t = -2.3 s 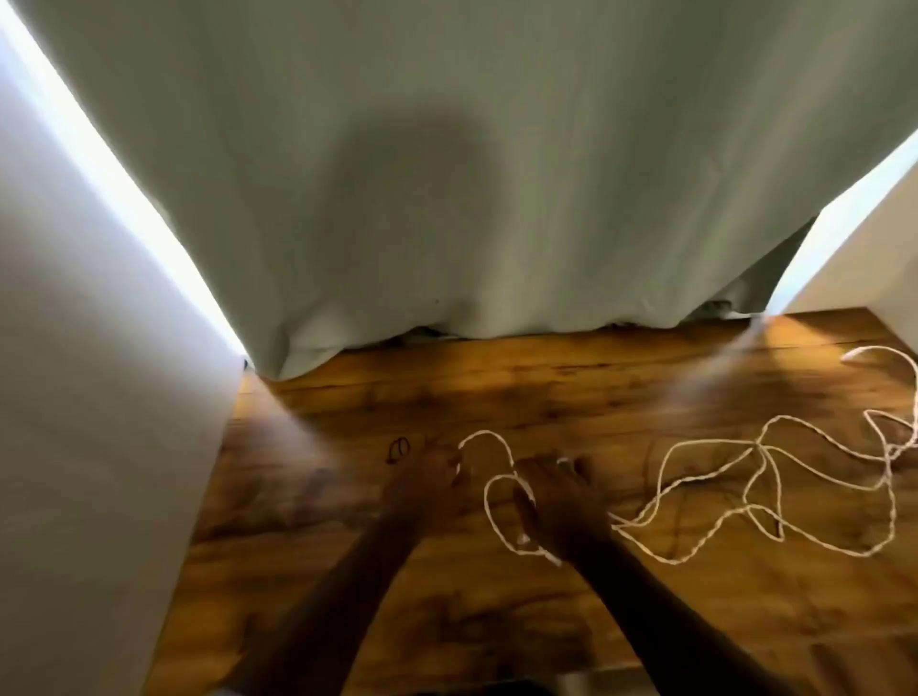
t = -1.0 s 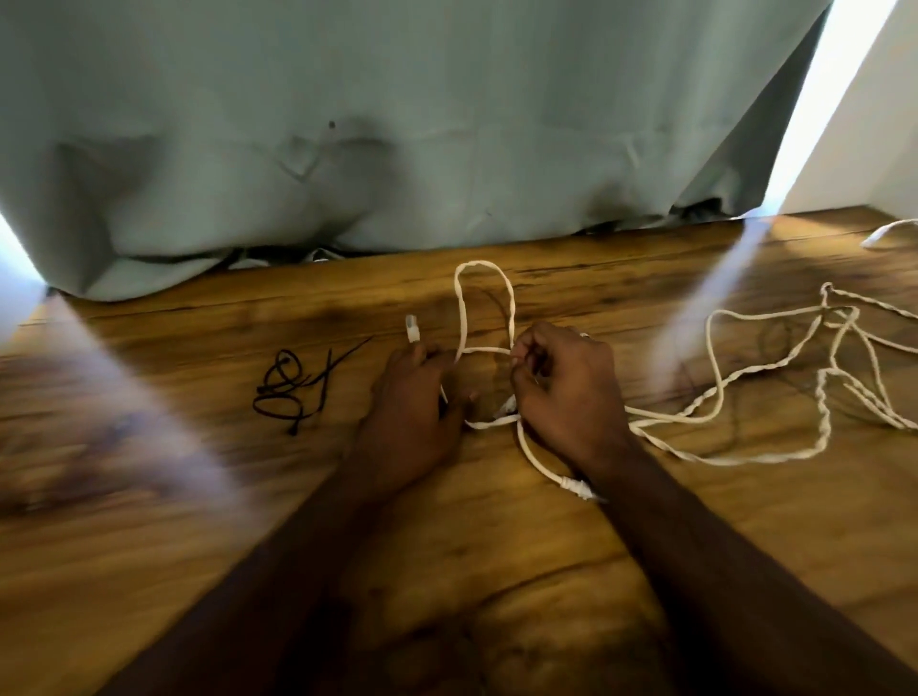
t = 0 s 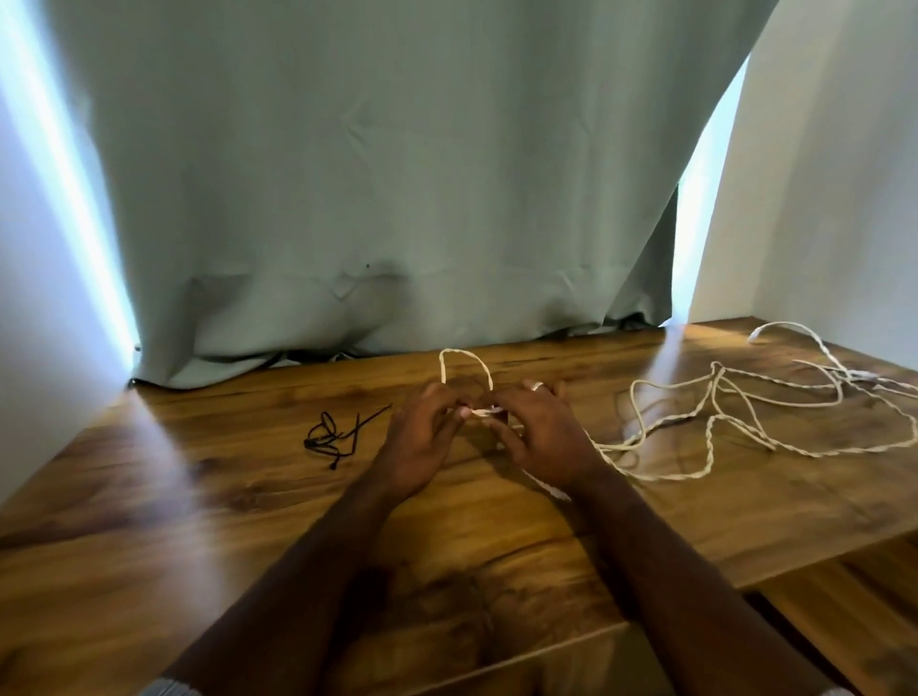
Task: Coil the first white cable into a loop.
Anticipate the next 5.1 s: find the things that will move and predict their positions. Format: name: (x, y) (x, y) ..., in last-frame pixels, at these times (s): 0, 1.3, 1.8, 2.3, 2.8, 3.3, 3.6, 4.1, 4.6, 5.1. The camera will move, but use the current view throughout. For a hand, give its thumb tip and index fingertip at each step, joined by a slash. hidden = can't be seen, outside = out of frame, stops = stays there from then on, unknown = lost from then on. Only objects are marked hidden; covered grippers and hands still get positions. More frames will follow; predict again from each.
white network cable: (602, 446) (562, 312) (508, 300) (482, 316) (501, 313) (501, 298) (481, 289) (459, 393) (491, 356) (492, 373)
white network cable: (710, 456) (685, 420) (681, 410) stops
left hand: (468, 407)/(479, 396) (481, 326)/(489, 323) (472, 323)/(477, 324) (421, 318)/(427, 323) (489, 321)/(497, 328) (458, 303)/(506, 302) (440, 280)/(493, 282) (455, 301)/(459, 302) (476, 319)/(486, 381) (483, 336)/(475, 377)
right hand: (488, 417)/(481, 407) (632, 289)/(620, 268) (491, 368)/(486, 350) (479, 384)/(473, 360) (505, 312)/(499, 311) (520, 314)/(515, 324) (499, 307)/(502, 314) (469, 412)/(476, 406) (471, 366)/(474, 340) (482, 349)/(481, 354)

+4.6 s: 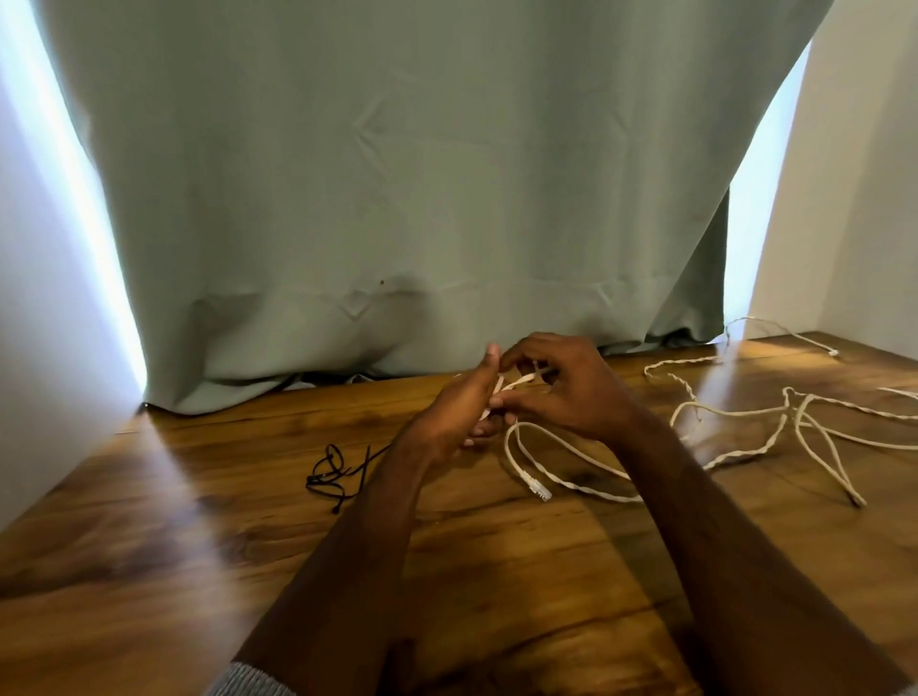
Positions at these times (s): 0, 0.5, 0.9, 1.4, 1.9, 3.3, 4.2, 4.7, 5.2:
white network cable: (516, 383) (519, 401) (522, 392) (496, 364) (461, 375) (501, 402) (521, 395) (472, 358) (440, 370)
left hand: (497, 342)/(509, 416) (506, 362)/(497, 410) (508, 364)/(516, 396) (467, 341)/(516, 343) (438, 331)/(457, 318) (510, 344)/(513, 411) (494, 348)/(536, 372) (433, 320)/(477, 314) (419, 326)/(441, 320)
right hand: (491, 398)/(496, 367) (505, 376)/(505, 382) (510, 359)/(509, 371) (534, 358)/(527, 382) (495, 436)/(504, 431) (504, 382)/(509, 374) (521, 352)/(505, 375) (504, 399)/(499, 416) (495, 429)/(505, 427)

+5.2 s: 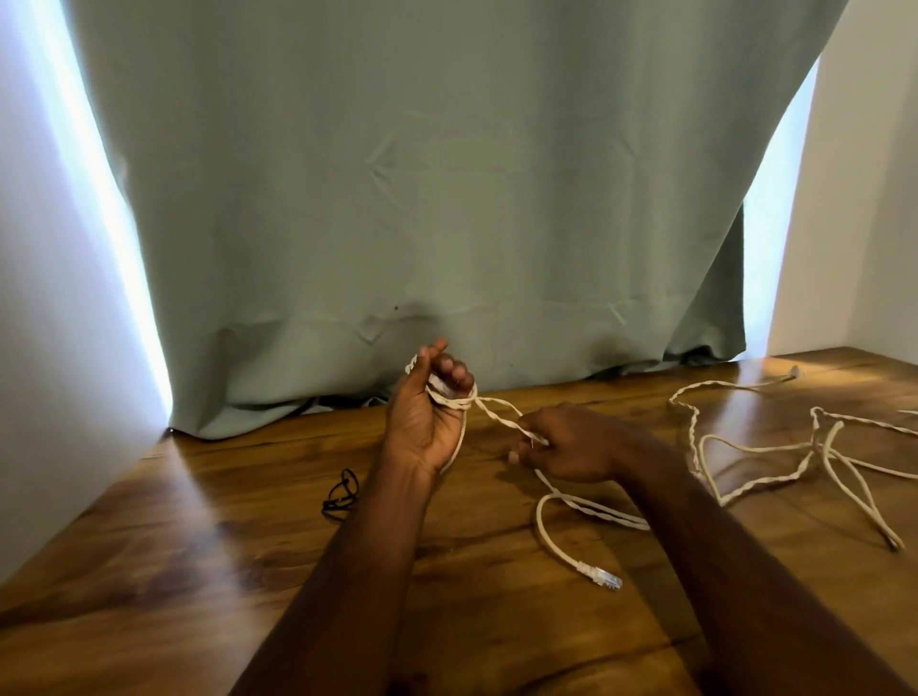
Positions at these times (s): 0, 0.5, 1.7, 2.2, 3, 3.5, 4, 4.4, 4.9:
white network cable: (452, 395) (479, 374) (513, 400) (476, 372) (462, 358) (519, 401) (521, 420) (457, 378) (433, 366)
left hand: (431, 351)/(452, 345) (506, 366)/(488, 337) (473, 352)/(494, 393) (431, 337)/(472, 347) (460, 337)/(465, 356) (517, 374)/(530, 408) (496, 368)/(503, 409) (407, 344)/(433, 372) (398, 345)/(432, 338)
right hand: (509, 453)/(518, 451) (521, 484)/(515, 473) (527, 357)/(508, 378) (534, 376)/(519, 407) (473, 443)/(494, 420) (518, 406)/(528, 373) (566, 355)/(563, 347) (544, 356)/(546, 360) (498, 423)/(498, 417)

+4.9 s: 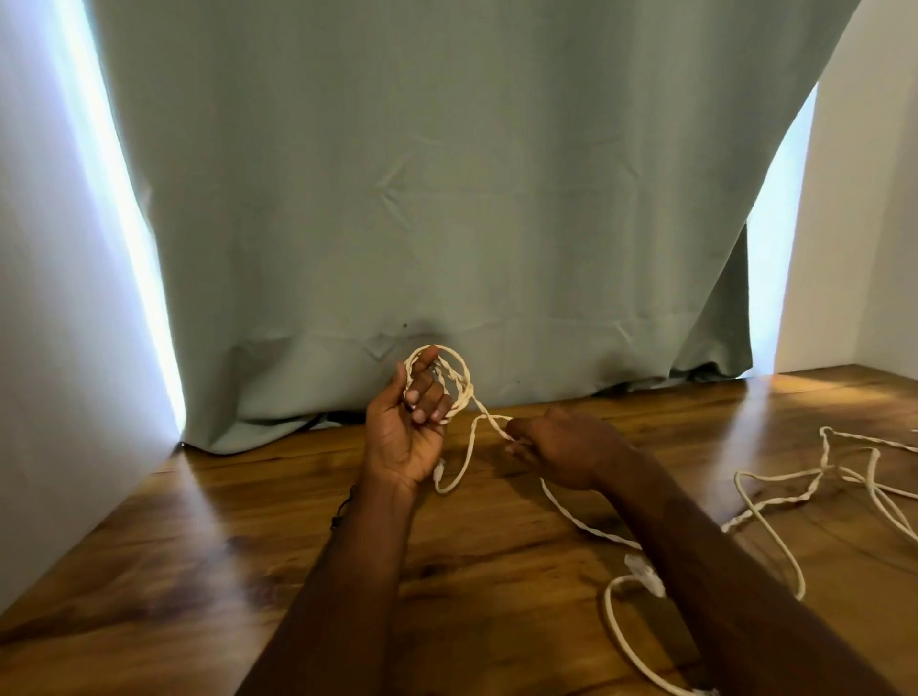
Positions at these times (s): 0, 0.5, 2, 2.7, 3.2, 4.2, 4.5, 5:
white network cable: (442, 383) (440, 391) (525, 435) (519, 435) (506, 429) (516, 432) (503, 441) (501, 438)
left hand: (407, 363)/(441, 356) (429, 365)/(444, 355) (512, 395)/(516, 421) (495, 379)/(497, 424) (475, 378)/(496, 415) (485, 385)/(497, 412) (484, 394)/(486, 425) (471, 386)/(482, 422)
right hand: (506, 441)/(506, 434) (503, 493)/(478, 448) (534, 380)/(558, 422) (514, 411)/(494, 409) (512, 383)/(496, 412) (526, 377)/(509, 415) (521, 380)/(499, 407) (521, 381)/(493, 411)

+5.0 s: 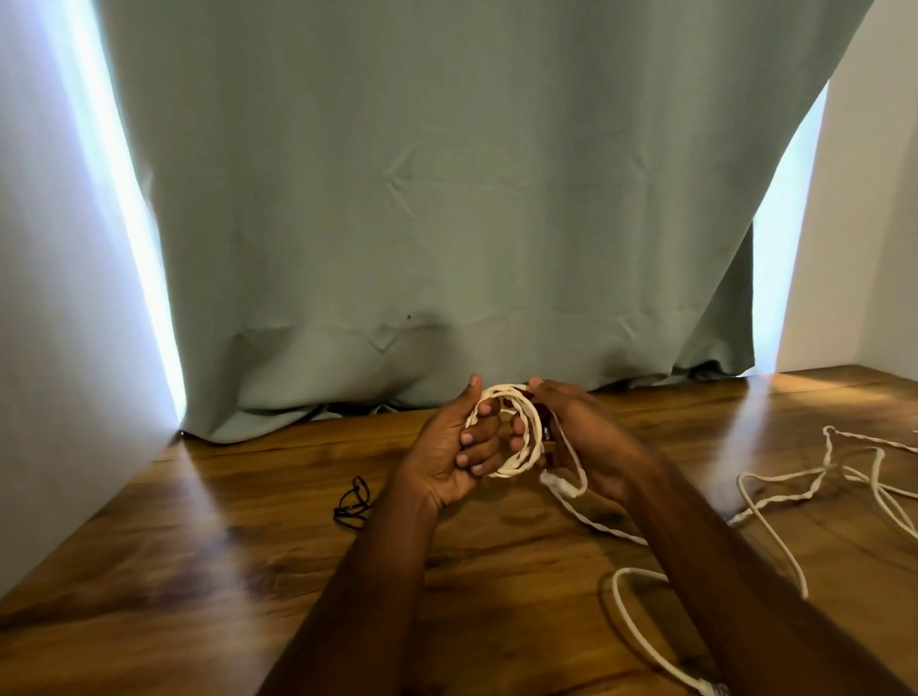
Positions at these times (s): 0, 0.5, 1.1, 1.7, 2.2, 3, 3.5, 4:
white network cable: (506, 431) (512, 420) (475, 393) (469, 401) (467, 394) (471, 398) (514, 433) (526, 436)
left hand: (478, 378)/(489, 414) (494, 383)/(510, 412) (443, 362)/(456, 376) (458, 361)/(494, 387) (434, 363)/(455, 375) (474, 376)/(482, 399) (481, 372)/(513, 434) (466, 367)/(516, 426)
right hand: (528, 374)/(499, 404) (533, 359)/(528, 396) (512, 419)/(509, 393) (468, 450)/(466, 456) (497, 428)/(489, 439) (485, 439)/(488, 446) (485, 419)/(500, 395) (540, 366)/(515, 409)

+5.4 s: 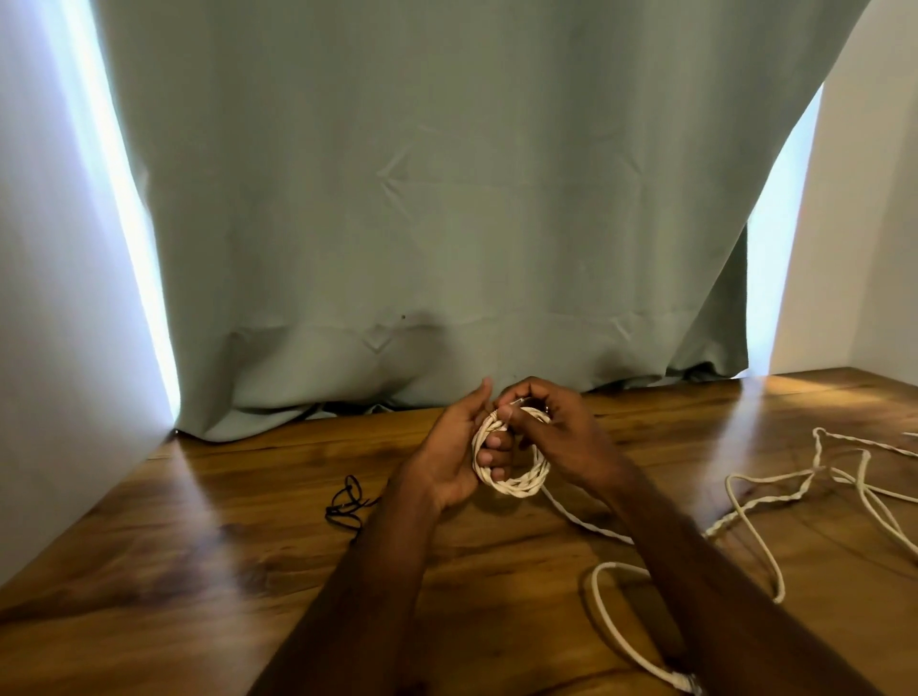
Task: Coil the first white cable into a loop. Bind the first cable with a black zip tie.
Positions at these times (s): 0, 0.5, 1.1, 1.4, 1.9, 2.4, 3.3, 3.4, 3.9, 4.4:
white network cable: (511, 452) (510, 437) (513, 438) (502, 445) (358, 454) (311, 450) (288, 455) (290, 456) (358, 454) (349, 454)
black zip tie: hidden hidden hidden hidden hidden (343, 492) (353, 438) (357, 429) (348, 387) (323, 397)
left hand: (488, 382)/(514, 421) (495, 392)/(525, 400) (503, 395)/(533, 415) (495, 385)/(512, 430) (336, 412)/(351, 423) (280, 422)/(294, 431) (254, 431)/(274, 437) (256, 432)/(274, 439) (360, 405)/(372, 420) (346, 397)/(363, 404)
right hand: (503, 407)/(499, 408) (509, 389)/(503, 397) (526, 379)/(521, 392) (510, 385)/(504, 396) (393, 445)/(372, 417) (346, 493)/(361, 502) (364, 447)/(359, 455) (375, 439)/(368, 445) (376, 399)/(373, 396) (365, 412)/(355, 400)

